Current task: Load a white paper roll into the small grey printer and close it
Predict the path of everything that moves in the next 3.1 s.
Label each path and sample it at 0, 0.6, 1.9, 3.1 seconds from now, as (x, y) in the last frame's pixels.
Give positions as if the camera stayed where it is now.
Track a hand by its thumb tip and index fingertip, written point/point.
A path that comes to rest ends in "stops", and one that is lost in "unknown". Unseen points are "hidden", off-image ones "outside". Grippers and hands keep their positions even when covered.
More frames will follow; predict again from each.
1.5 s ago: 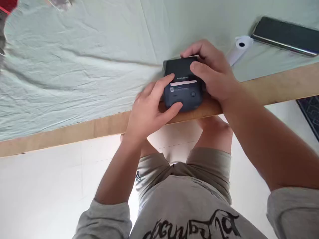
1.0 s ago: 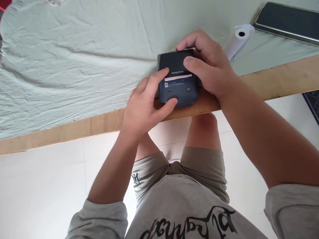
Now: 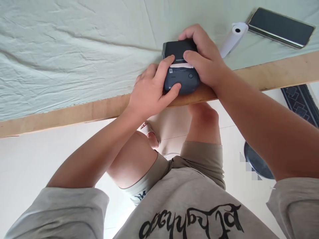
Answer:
left hand: (176, 86)/(174, 58) (178, 96)/(165, 61) (180, 94)/(165, 55) (178, 99)/(167, 64)
right hand: (184, 57)/(177, 44) (185, 55)/(176, 44) (186, 55)/(176, 43) (194, 69)/(183, 15)

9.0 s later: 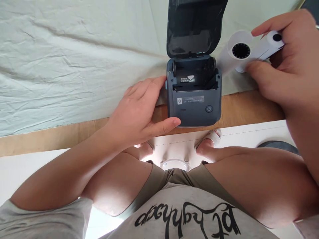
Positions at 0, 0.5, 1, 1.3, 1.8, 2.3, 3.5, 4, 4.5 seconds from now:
thin white paper roll: (264, 48) (260, 42) (222, 55) (198, 63) (195, 64) (192, 73) (192, 83) (194, 86) (196, 101)
left hand: (182, 121)/(175, 83) (181, 121)/(177, 83) (177, 123)/(175, 80) (178, 123)/(174, 81) (179, 121)/(171, 80) (182, 121)/(169, 80) (173, 135)/(187, 100) (170, 134)/(184, 112) (172, 132)/(186, 100)
right hand: (245, 69)/(246, 35) (243, 63)/(260, 19) unknown

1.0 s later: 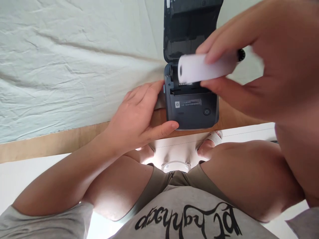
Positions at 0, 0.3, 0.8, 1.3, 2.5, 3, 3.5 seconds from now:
thin white paper roll: (219, 59) (196, 68) (193, 69) (190, 78) (190, 87) (192, 90) (195, 104)
left hand: (176, 127)/(173, 84) (177, 126)/(172, 85) (178, 125)/(169, 84) (180, 124)/(168, 84) (173, 138)/(186, 104) (170, 137)/(183, 116) (171, 135)/(184, 104)

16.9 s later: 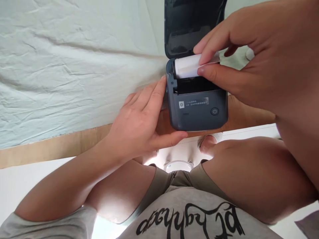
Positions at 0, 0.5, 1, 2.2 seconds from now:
white paper roll with wide black core: (195, 66) (195, 83) (195, 85) hidden
left hand: (187, 136)/(175, 77) (185, 134)/(185, 95) (179, 134)/(186, 103) (192, 138)/(167, 81)
right hand: (203, 57)/(196, 59) (222, 79)/(202, 91) (268, 7)/outside (211, 74)/(198, 49)

